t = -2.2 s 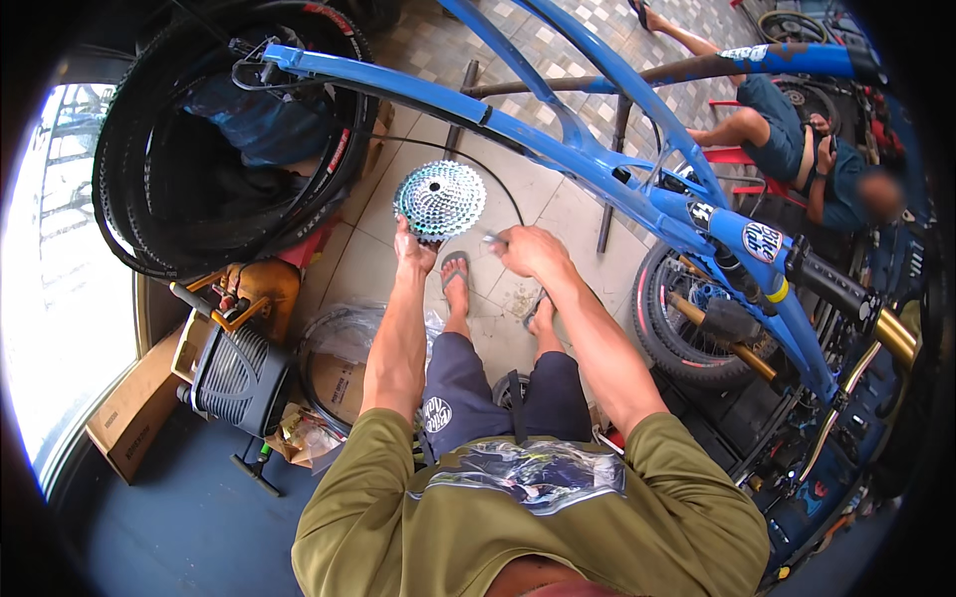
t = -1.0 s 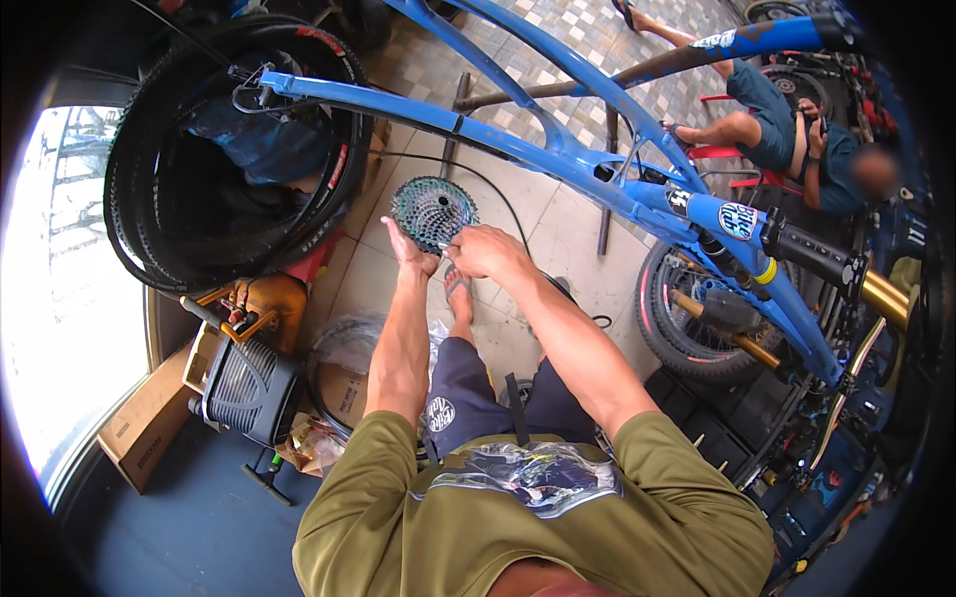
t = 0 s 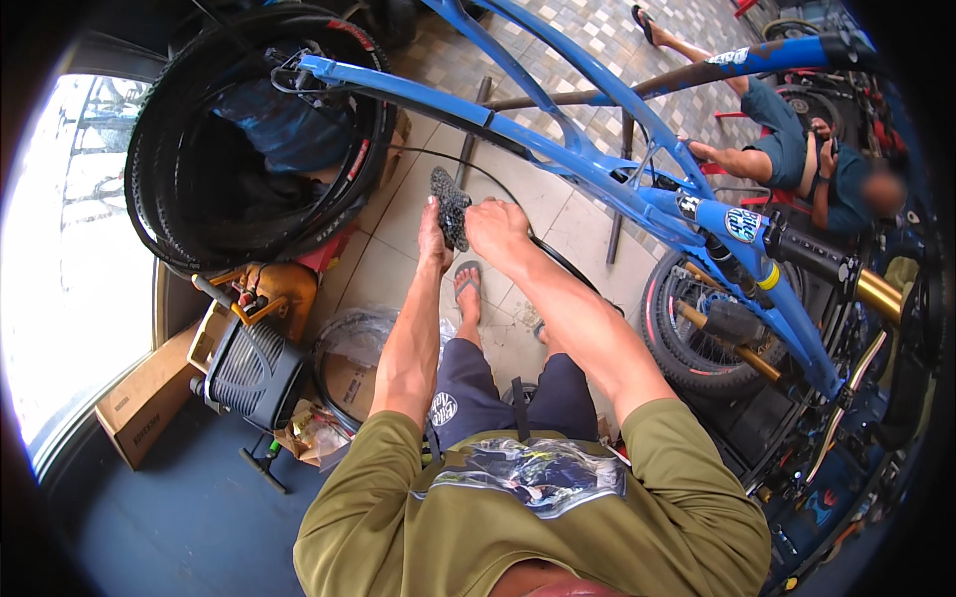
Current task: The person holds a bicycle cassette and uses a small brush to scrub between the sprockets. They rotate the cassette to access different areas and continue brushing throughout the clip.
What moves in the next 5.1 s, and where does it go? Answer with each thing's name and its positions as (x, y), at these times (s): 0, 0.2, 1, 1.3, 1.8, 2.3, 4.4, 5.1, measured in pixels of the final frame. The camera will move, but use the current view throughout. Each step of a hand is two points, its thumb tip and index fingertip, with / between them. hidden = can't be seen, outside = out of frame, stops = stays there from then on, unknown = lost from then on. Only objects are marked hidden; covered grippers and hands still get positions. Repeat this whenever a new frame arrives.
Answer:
iridescent bicycle cassette: (450, 206) (452, 206) (464, 211) (465, 220) (450, 226) (425, 221) (440, 224) (443, 226)
metal air blow gun with black hose: (469, 218) (473, 220) (524, 233) (538, 229) (544, 226) (483, 273) (481, 259) (467, 246)
left hand: (427, 197)/(440, 193) (437, 196)/(443, 194) (451, 241)/(453, 220) (380, 229)/(445, 208) (396, 212)/(432, 201) (378, 229)/(401, 206) (395, 231)/(418, 204) (404, 222)/(424, 208)
right hand: (477, 229)/(480, 229) (480, 229)/(484, 229) (498, 227)/(504, 236) (514, 235)/(519, 222) (523, 231)/(539, 234) (485, 283)/(495, 278) (473, 262)/(480, 267) (466, 251)/(480, 254)

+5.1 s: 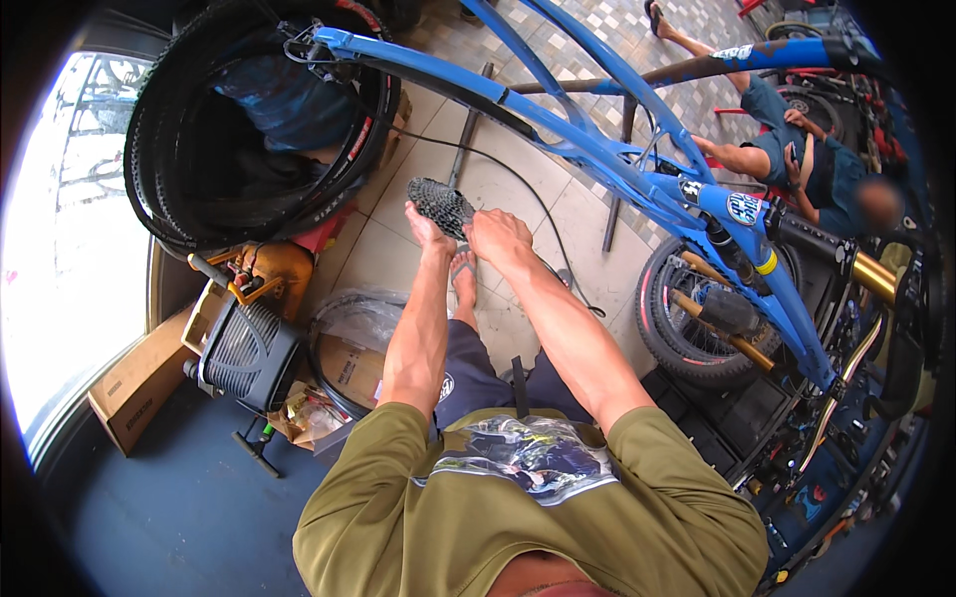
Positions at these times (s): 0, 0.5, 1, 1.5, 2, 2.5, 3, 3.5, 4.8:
iridescent bicycle cassette: (442, 206) (465, 207) (438, 218) (434, 214) (433, 222) (450, 200) (433, 209) (409, 214) (429, 229)
metal air blow gun with black hose: (468, 225) (530, 215) (478, 216) (448, 205) (453, 208) (516, 208) (520, 196) (469, 256) (501, 248)
left hand: (404, 201)/(423, 188) (412, 218)/(439, 196) (419, 210)/(423, 204) (423, 213)/(423, 205) (409, 216)/(414, 206) (391, 229)/(418, 200) (384, 195)/(416, 189) (362, 224)/(391, 200) (363, 230)/(406, 212)
right hand: (467, 229)/(480, 233) (512, 211)/(513, 215) (475, 230)/(489, 217) (456, 214)/(460, 218) (456, 214)/(471, 211) (494, 217)/(501, 213) (510, 213)/(530, 204) (463, 262)/(476, 259) (506, 248)/(513, 250)

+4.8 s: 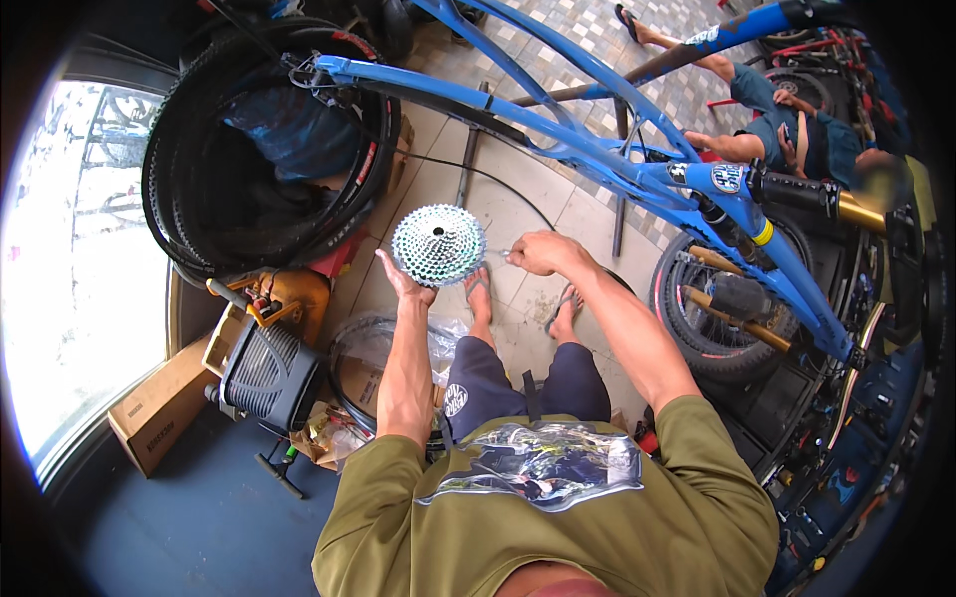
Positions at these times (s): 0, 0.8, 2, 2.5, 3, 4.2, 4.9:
iridescent bicycle cassette: (438, 245) (438, 230) (446, 214) (448, 204) stops
metal air blow gun with black hose: (508, 255) (485, 252) (483, 222) (474, 213) (474, 207) (468, 198) (455, 232)
left hand: (374, 250)/(414, 230) (393, 241)/(414, 216) (404, 208)/(432, 201) (432, 198)/(435, 197) (431, 194)/(434, 193) (436, 199)/(446, 196) (386, 209)/(429, 196)
right hand: (512, 255)/(520, 256) (480, 253)/(486, 254) (483, 225)/(497, 228) (477, 216)/(487, 221) (484, 210)/(487, 216) (471, 202)/(480, 207) (471, 236)/(479, 237)

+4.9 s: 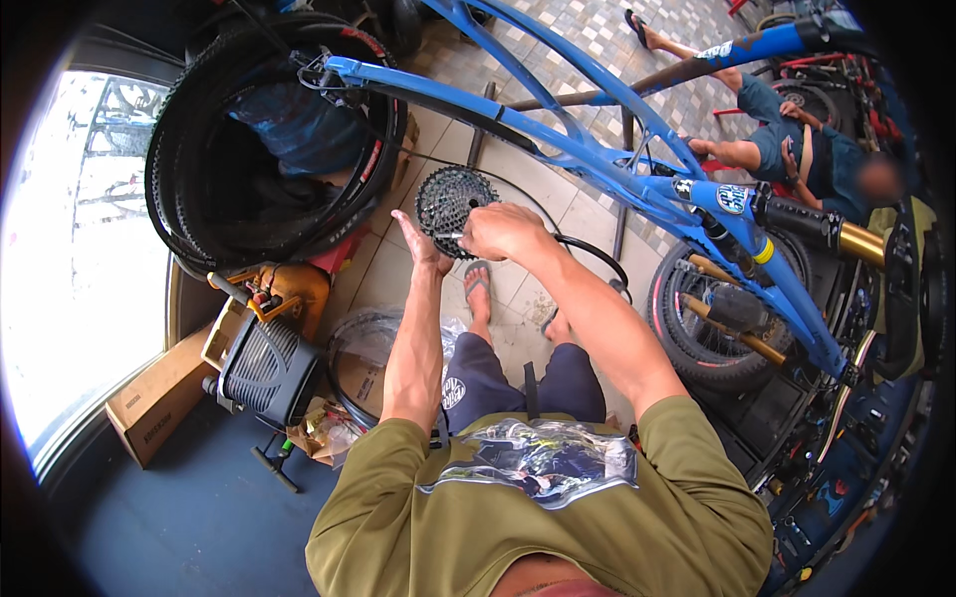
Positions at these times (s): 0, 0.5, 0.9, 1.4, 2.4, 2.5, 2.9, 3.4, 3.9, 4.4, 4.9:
iridescent bicycle cassette: (454, 207) (449, 208) (447, 209) (447, 211) (444, 222) (442, 223) (439, 223) (444, 228) (446, 232) (449, 236) (463, 239)
metal air blow gun with black hose: (459, 236) (485, 231) (480, 221) (486, 215) (493, 220) (497, 217) (490, 226) (495, 228) (507, 221) (510, 213) (473, 229)
left hand: (389, 210)/(432, 197) (397, 217)/(430, 193) (399, 213)/(431, 193) (407, 212)/(429, 202) (385, 229)/(420, 210) (381, 231)/(416, 211) (381, 235)/(414, 214) (388, 235)/(421, 216) unknown
right hand: (474, 241)/(482, 242) (485, 234)/(492, 235) (486, 227)/(493, 228) (499, 223)/(495, 227) (496, 228)/(504, 231) (499, 225)/(510, 226) (488, 235)/(496, 234) (495, 238)/(507, 241) (516, 231)/(523, 236) (511, 222)/(526, 226) (481, 228)/(492, 230)

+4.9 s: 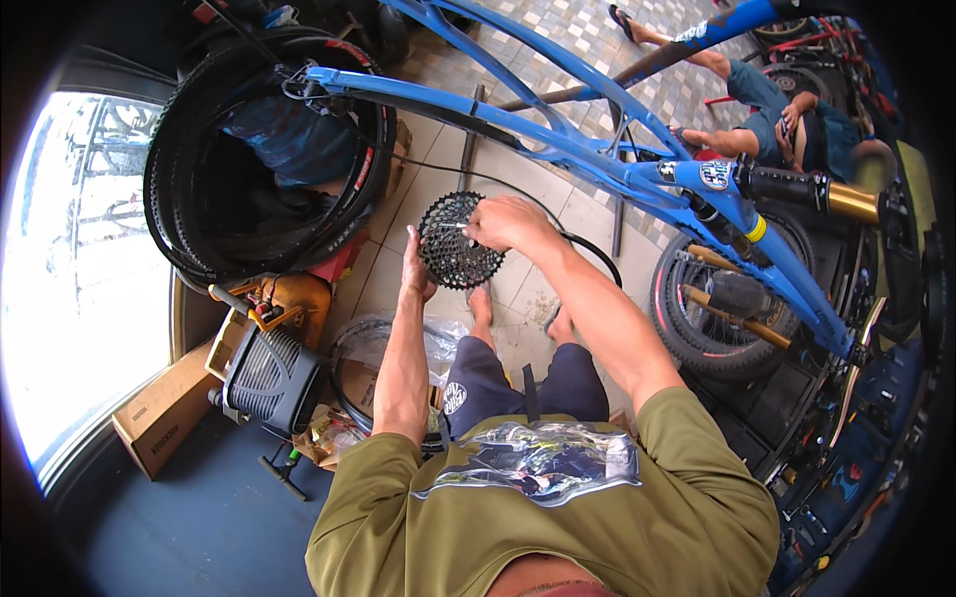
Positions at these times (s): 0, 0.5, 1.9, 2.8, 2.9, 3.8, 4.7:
iridescent bicycle cassette: (457, 240) (467, 219) (437, 229) (430, 230) (431, 231) (437, 249) (460, 255)
metal air blow gun with black hose: (465, 228) (520, 206) (463, 221) (470, 214) (471, 214) (514, 192) (516, 201)
left hand: (411, 225)/(443, 222) (493, 260)/(479, 223) (427, 230)/(416, 226) (398, 242)/(412, 231) (397, 243)/(411, 231) (391, 253)/(415, 238) (405, 248)/(428, 236)
right hand: (472, 227)/(484, 229) (497, 217)/(500, 203) (464, 227)/(475, 231) (474, 220)/(485, 221) (474, 219)/(485, 221) (496, 209)/(497, 209) (504, 219)/(499, 220)

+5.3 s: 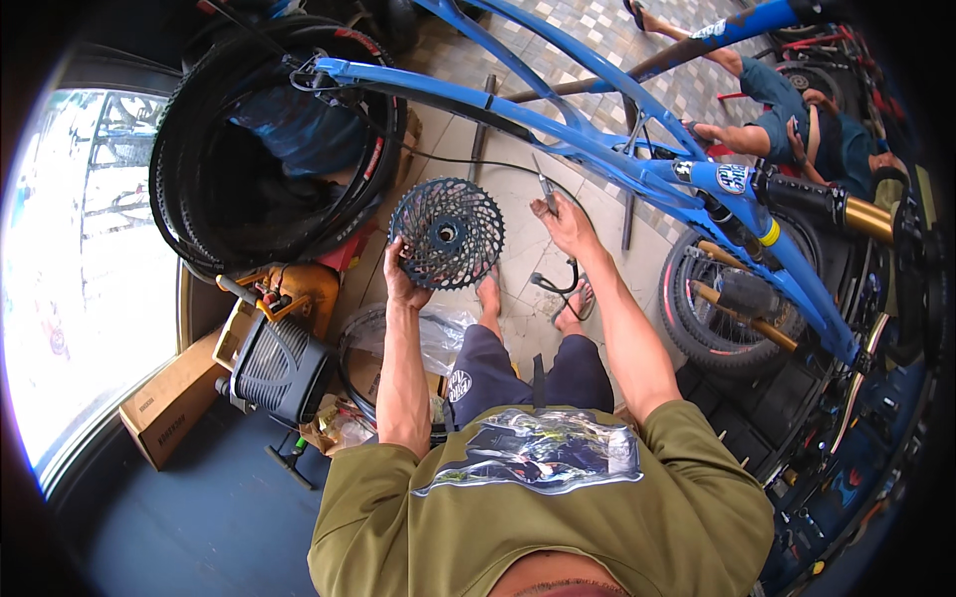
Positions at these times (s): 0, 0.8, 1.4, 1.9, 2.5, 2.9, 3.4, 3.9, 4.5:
iridescent bicycle cassette: (447, 233) (442, 212) (434, 215) (444, 217) (443, 218) (447, 220) (448, 221) (464, 223) (464, 230)
metal air blow gun with black hose: (548, 196) (456, 225) (460, 231) (468, 224) (465, 219) (472, 222) (464, 234) (444, 249) (468, 200)
left hand: (397, 236)/(422, 224) (435, 237)/(428, 207) (402, 226)/(418, 215) (424, 235)/(430, 216) (412, 229)/(426, 221) (410, 231)/(431, 214) (391, 226)/(432, 213) (407, 218)/(451, 214) (416, 208)/(453, 209)
right hand: (531, 202)/(550, 213) (469, 243)/(474, 237) (476, 236)/(480, 236) (471, 234)/(480, 234) (469, 234)/(480, 232) (480, 234)/(484, 235) (461, 252)/(474, 248) (456, 238)/(471, 236) (467, 211)/(478, 209)

